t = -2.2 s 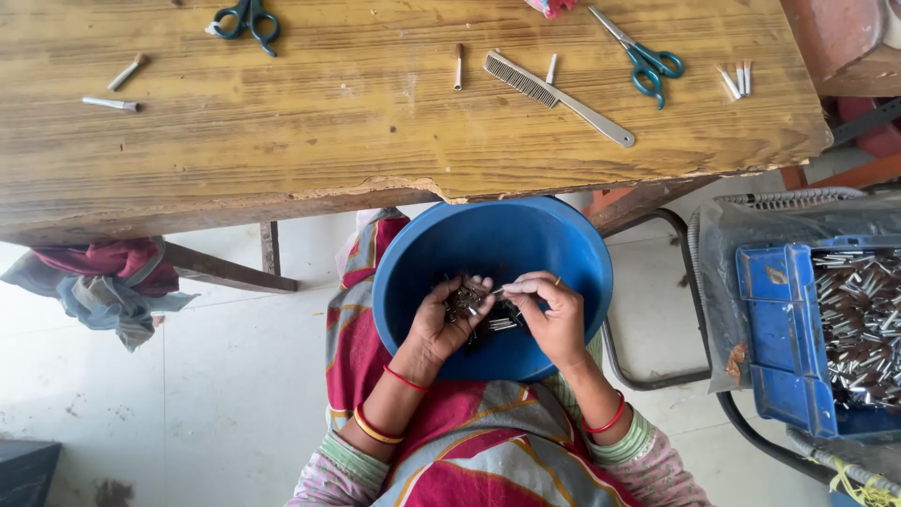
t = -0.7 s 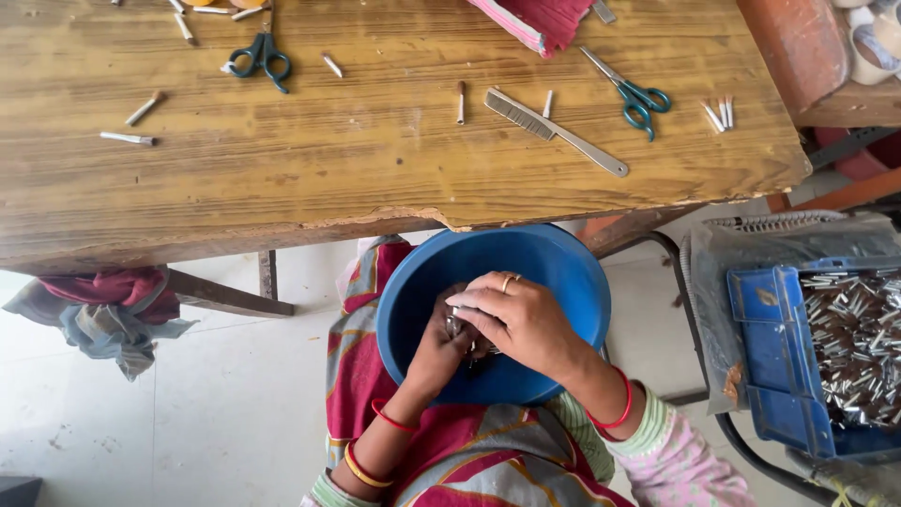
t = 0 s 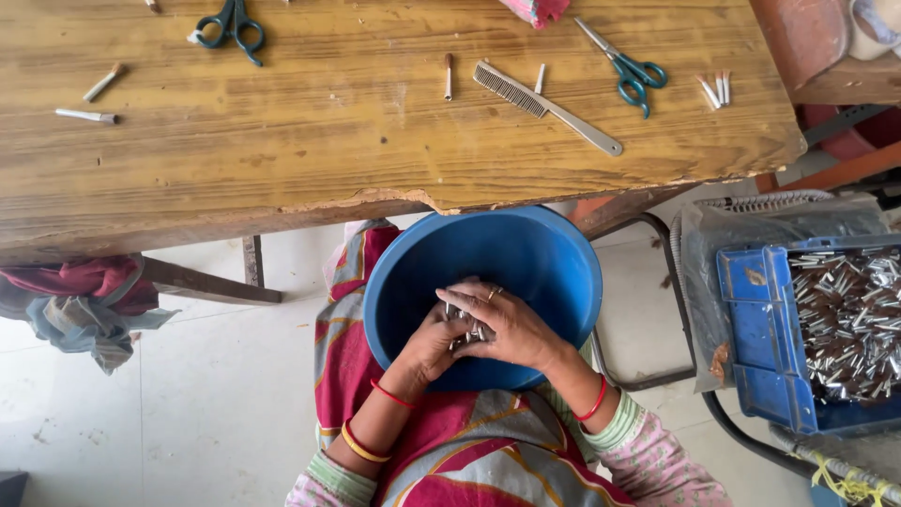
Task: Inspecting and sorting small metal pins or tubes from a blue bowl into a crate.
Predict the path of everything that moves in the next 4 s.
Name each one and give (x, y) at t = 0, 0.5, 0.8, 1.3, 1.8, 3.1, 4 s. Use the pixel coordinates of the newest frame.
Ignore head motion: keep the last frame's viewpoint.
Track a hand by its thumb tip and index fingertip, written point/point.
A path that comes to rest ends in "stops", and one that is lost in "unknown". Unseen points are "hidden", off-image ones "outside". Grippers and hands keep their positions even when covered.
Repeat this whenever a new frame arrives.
bunch of small metal tubes with brown bristles: (466, 323) (462, 318) (472, 313) (464, 318) (474, 308) (491, 298) (412, 304)
left hand: (478, 321)/(479, 282) (470, 303)/(474, 291) (489, 320)/(481, 279) (470, 298)/(476, 289) (476, 308)/(462, 260) (484, 307)/(487, 294) (430, 291)/(431, 254)
right hand: (457, 350)/(442, 291) (496, 295)/(488, 281) (462, 349)/(451, 296) (466, 328)/(463, 307) (478, 306)/(478, 289) (496, 262)/(503, 281) (469, 329)/(467, 316)

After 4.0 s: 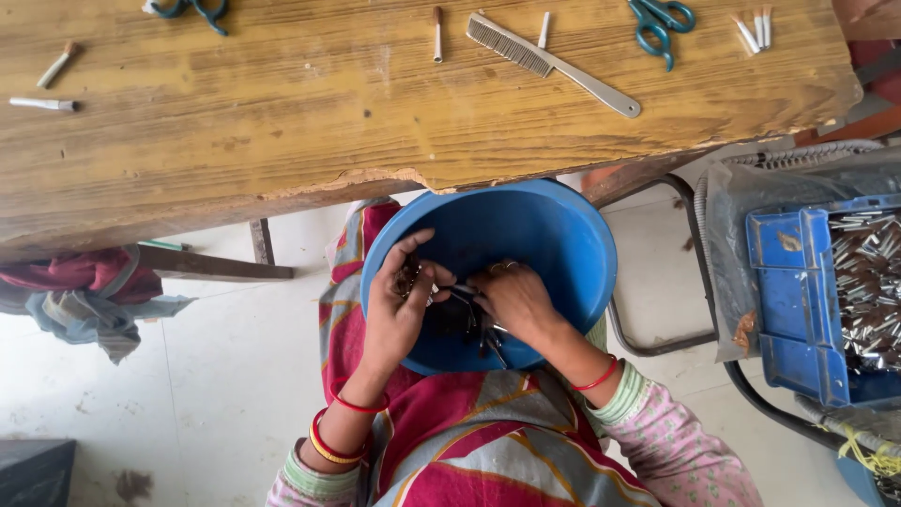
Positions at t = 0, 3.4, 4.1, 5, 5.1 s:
grey metal comb: (552, 62) hidden (482, 296) (475, 291) (470, 288)
bunch of small metal tubes with brown bristles: (411, 282) hidden (521, 274) (467, 314) (463, 312)
left hand: (429, 267)/(429, 228) (445, 342)/(460, 288) (452, 304)/(465, 272) (498, 323)/(482, 265) (480, 305)/(474, 275)
right hand: (476, 300)/(473, 288) (438, 315)/(439, 292) (533, 240)/(524, 256) (509, 257)/(517, 248) (477, 304)/(491, 232)

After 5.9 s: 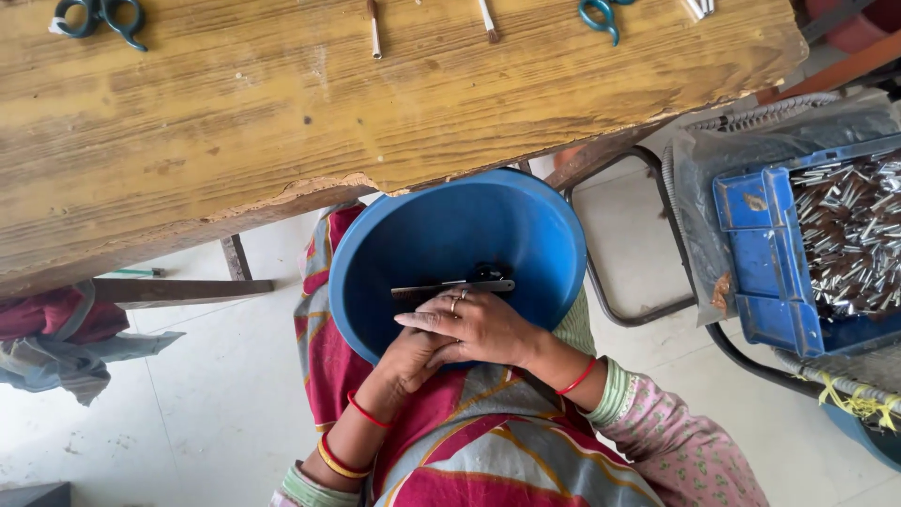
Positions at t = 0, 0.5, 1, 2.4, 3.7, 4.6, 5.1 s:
grey metal comb: (453, 287) (453, 268) (452, 247) (456, 271) (468, 261) (474, 257) (479, 289)
bunch of small metal tubes with brown bristles: (435, 306) (427, 302) (415, 294) (443, 317) (441, 302) (450, 308) (426, 322)
left hand: (453, 323)/(455, 292) (428, 289)/(425, 264) (417, 284)/(417, 250) (461, 325)/(418, 240) (461, 312)/(402, 231) (473, 316)/(415, 233) (398, 324)/(414, 306)
right hand: (436, 359)/(400, 317) (463, 294)/(456, 274) (472, 271)/(462, 261) (483, 268)/(471, 267) (479, 266)/(466, 270) (476, 260)/(461, 256) (419, 369)/(391, 287)

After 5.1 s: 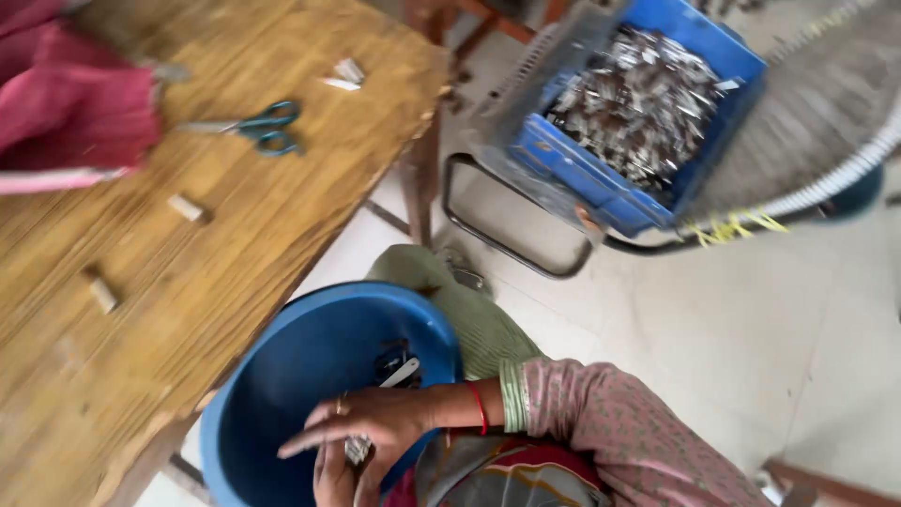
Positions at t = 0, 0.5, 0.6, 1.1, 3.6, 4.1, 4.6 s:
grey metal comb: (394, 377) (351, 415) (346, 419) (366, 391) hidden hidden (343, 441)
bunch of small metal tubes with brown bristles: (356, 448) (318, 458) (311, 463) (363, 439) hidden hidden hidden
left hand: (341, 463)/(347, 436) (290, 472)/(278, 450) (291, 457)/(278, 438) (351, 430)/(324, 400) unknown
right hand: (366, 501)/(290, 454) (321, 411)/(317, 404) (342, 416)/(342, 408) (378, 388)/(366, 386) (662, 60)/(681, 49) unknown

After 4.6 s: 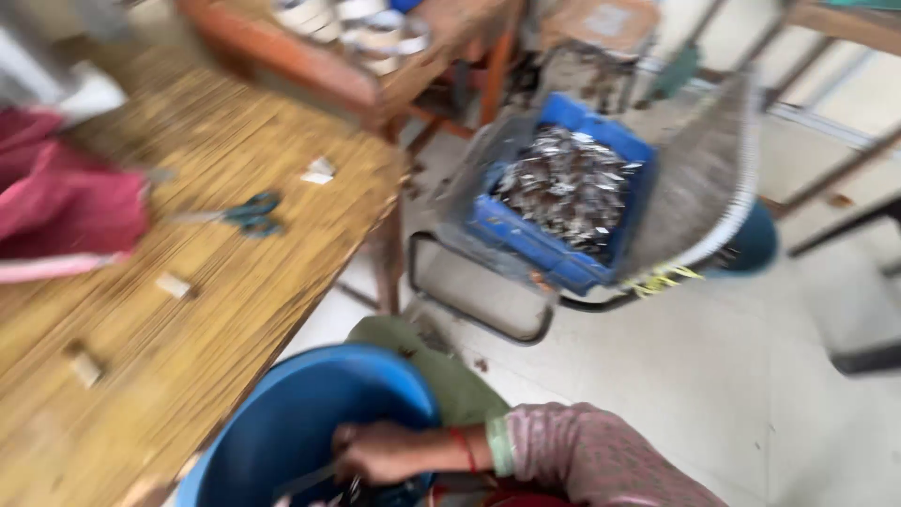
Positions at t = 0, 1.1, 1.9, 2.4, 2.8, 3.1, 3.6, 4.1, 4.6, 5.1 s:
grey metal comb: (321, 475) (342, 438) (341, 446) (303, 459) (324, 452) (326, 450) (331, 446) (318, 435) (317, 432) (310, 425)
bunch of small metal tubes with brown bristles: hidden (302, 480) (291, 482) (344, 451) (348, 491) (303, 480) (303, 472) (309, 474) stops
right hand: (343, 450)/(334, 447) (341, 424)/(329, 428) (340, 417)/(324, 425) (338, 485)/(297, 450) outside/(281, 501) (332, 440)/(322, 425) (335, 427)/(321, 432) (341, 421)/(330, 427) (334, 418)/(322, 422) (329, 414)/(315, 423)

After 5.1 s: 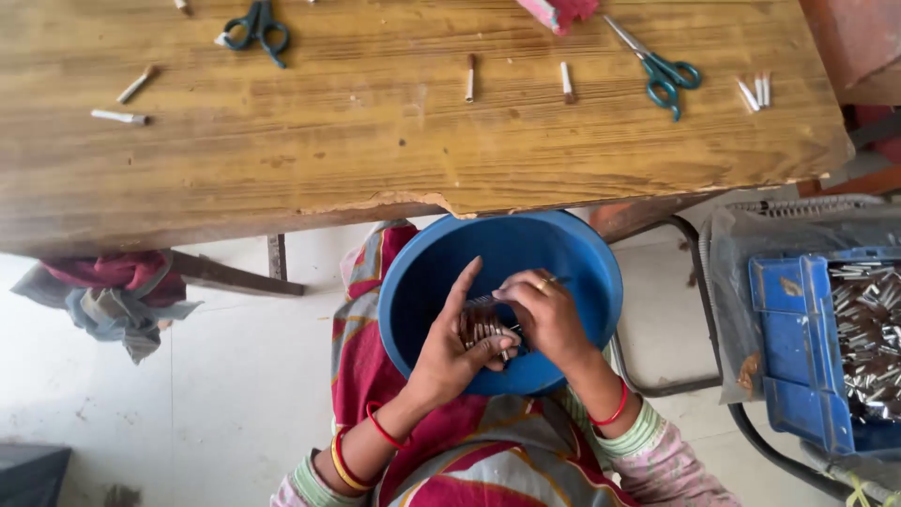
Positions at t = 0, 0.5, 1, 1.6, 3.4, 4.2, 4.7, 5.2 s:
grey metal comb: (498, 296) (494, 275) (483, 311) (465, 312) hidden (414, 87) stops
left hand: (506, 341)/(474, 261) (499, 331)/(469, 258) (502, 331)/(483, 269) (504, 330)/(489, 268) (498, 250)/(523, 218) (477, 279)/(482, 273) (469, 311)/(472, 311) (483, 290)/(494, 282)
right hand: (515, 300)/(505, 298) (508, 299)/(507, 280) (517, 282)/(516, 292) (514, 302)/(508, 300) unknown

